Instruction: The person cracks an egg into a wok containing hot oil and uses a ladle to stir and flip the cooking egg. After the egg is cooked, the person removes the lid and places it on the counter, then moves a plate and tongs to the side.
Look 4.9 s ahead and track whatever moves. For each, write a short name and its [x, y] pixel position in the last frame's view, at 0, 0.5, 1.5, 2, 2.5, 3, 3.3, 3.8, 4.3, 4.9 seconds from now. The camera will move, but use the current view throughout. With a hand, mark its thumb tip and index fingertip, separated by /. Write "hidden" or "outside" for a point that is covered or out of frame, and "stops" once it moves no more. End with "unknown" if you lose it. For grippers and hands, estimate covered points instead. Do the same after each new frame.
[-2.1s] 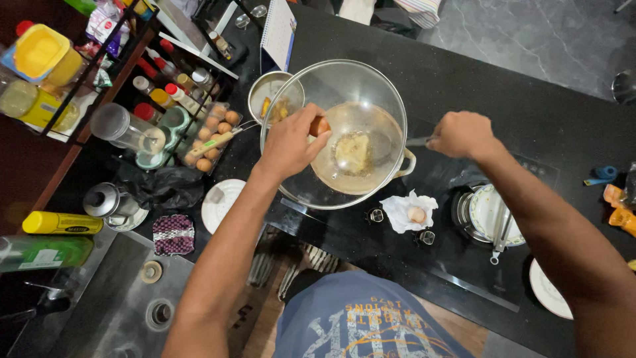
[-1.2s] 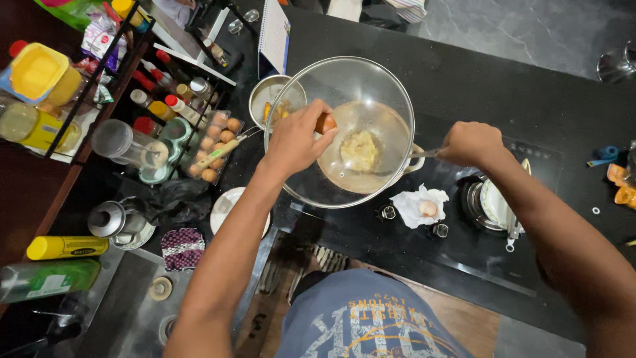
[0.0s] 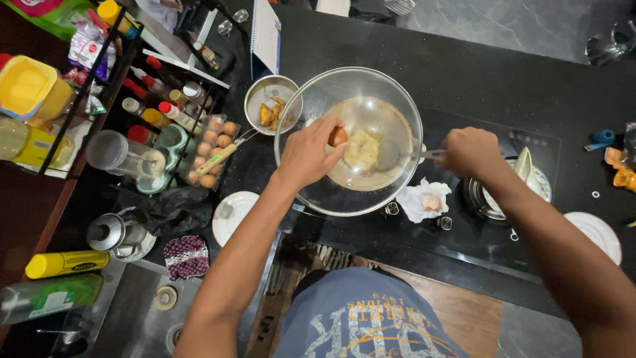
metal ladle-like spatula: [412, 155] [414, 155] [416, 163] [414, 163] [415, 153] [415, 149] [415, 151] [410, 147] [418, 150] [419, 136]
left hand: [346, 146]/[339, 127] [346, 148]/[339, 129] [348, 151]/[341, 132] [348, 152]/[339, 134] [347, 152]/[339, 133] [347, 152]/[339, 134] [349, 156]/[341, 137] [345, 160]/[338, 145] [349, 163]/[341, 145] [321, 155]/[312, 140]
right hand: [439, 162]/[443, 153] [435, 162]/[444, 154] [435, 170]/[441, 162] [429, 167]/[445, 161] [433, 162]/[444, 156] [437, 161]/[449, 156] [438, 160]/[445, 152] [437, 153]/[442, 144] [447, 152]/[453, 148] [456, 143]/[464, 138]

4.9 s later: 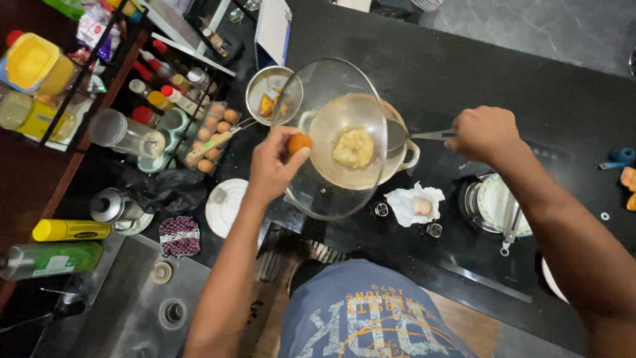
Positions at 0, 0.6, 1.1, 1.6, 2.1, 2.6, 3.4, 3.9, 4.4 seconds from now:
glass lid with wooden knob: [330, 138] [318, 122] [312, 113] [301, 120] [302, 126] [307, 125] [307, 124] [308, 128] [314, 129]
metal ladle-like spatula: [413, 136] [397, 150] [403, 147] [407, 143] [407, 131] [407, 133] [396, 129] [405, 134] [406, 128]
left hand: [306, 151]/[297, 135] [286, 134]/[280, 118] [282, 127]/[278, 114] [270, 137]/[265, 124] [270, 139]/[265, 127] [275, 140]/[270, 127] [273, 138]/[268, 124] [274, 140]/[268, 126] [279, 142]/[274, 126]
right hand: [450, 146]/[459, 140] [422, 156]/[434, 152] [430, 152]/[436, 148] [441, 150]/[447, 143] [444, 137]/[448, 130] [444, 141]/[449, 130] [420, 142]/[429, 133] [439, 141]/[444, 129] [441, 133]/[447, 118]

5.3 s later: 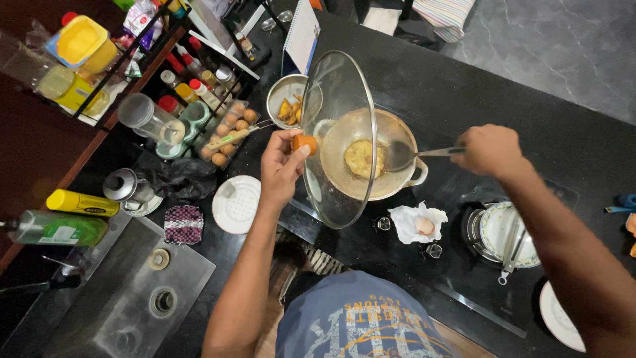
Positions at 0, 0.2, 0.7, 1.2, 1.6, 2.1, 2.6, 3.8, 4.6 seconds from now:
glass lid with wooden knob: [339, 140] [338, 140] [336, 138] [324, 137] [304, 145] [278, 146] [266, 146] [236, 178] [364, 154]
metal ladle-like spatula: [418, 154] [412, 146] [403, 168] [406, 180] [383, 168] [386, 157] [381, 166] [394, 169] [413, 164]
fried egg: [365, 158] [365, 158] [365, 158] [365, 158] [358, 153] [361, 146] [366, 159] stops
left hand: [306, 147]/[301, 134] [305, 147]/[300, 133] [303, 146]/[299, 132] [292, 148]/[288, 135] [273, 154]/[272, 142] [248, 153]/[249, 141] [235, 152]/[238, 140] [216, 186]/[227, 177] [362, 162]/[361, 148]
right hand: [456, 163]/[462, 151] [445, 157]/[451, 148] [431, 173]/[447, 168] [432, 183]/[451, 175] [396, 174]/[415, 171] [409, 155]/[430, 149] [406, 174]/[427, 173] [415, 173]/[436, 169] [440, 175]/[448, 166]

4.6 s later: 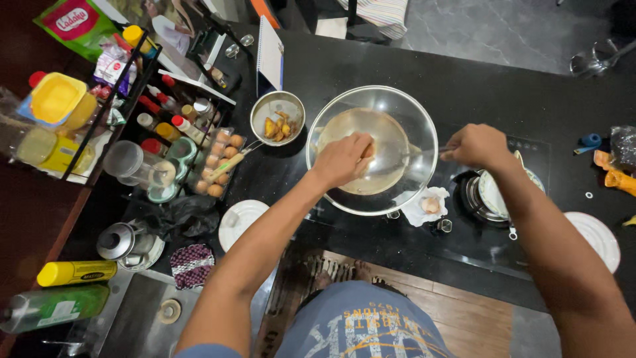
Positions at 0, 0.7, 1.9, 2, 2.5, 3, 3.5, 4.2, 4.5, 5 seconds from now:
metal ladle-like spatula: [415, 153] [414, 119] [424, 131] [425, 133] [418, 133] [421, 137] [424, 143] [412, 147] [419, 132] [424, 140]
right hand: [444, 159]/[449, 149] [454, 116]/[451, 103] [462, 126]/[457, 120] [454, 131]/[452, 122] [450, 130]/[450, 120] [453, 133]/[452, 126] [464, 135]/[460, 127] [457, 149]/[450, 137] [463, 135]/[461, 121] [461, 140]/[460, 127]

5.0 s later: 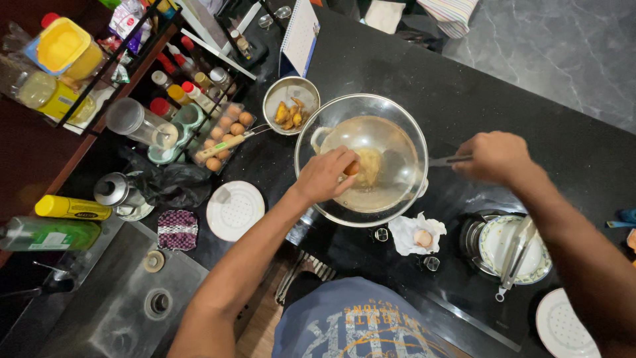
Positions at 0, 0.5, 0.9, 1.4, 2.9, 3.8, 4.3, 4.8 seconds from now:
metal ladle-like spatula: [421, 163] [416, 153] [416, 157] [420, 152] stops
right hand: [458, 172]/[462, 157] [456, 161]/[458, 145] [452, 163]/[452, 149] [458, 159]/[459, 145] [465, 153]/[466, 139] stops

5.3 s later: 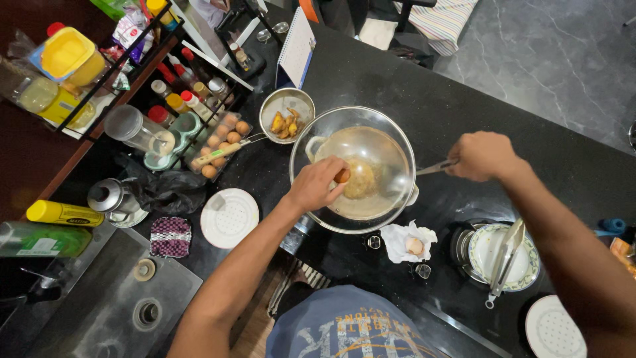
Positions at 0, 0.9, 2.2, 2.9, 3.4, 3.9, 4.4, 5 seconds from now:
metal ladle-like spatula: [414, 173] [413, 157] [411, 151] [412, 168] [409, 165] [412, 163] [411, 153] [409, 149]
right hand: [452, 173]/[453, 164] [449, 160]/[447, 149] [453, 156]/[452, 142] [445, 170]/[446, 160] [443, 169]/[443, 157] [443, 168]/[444, 153] [444, 162]/[446, 149] [448, 154]/[448, 139]

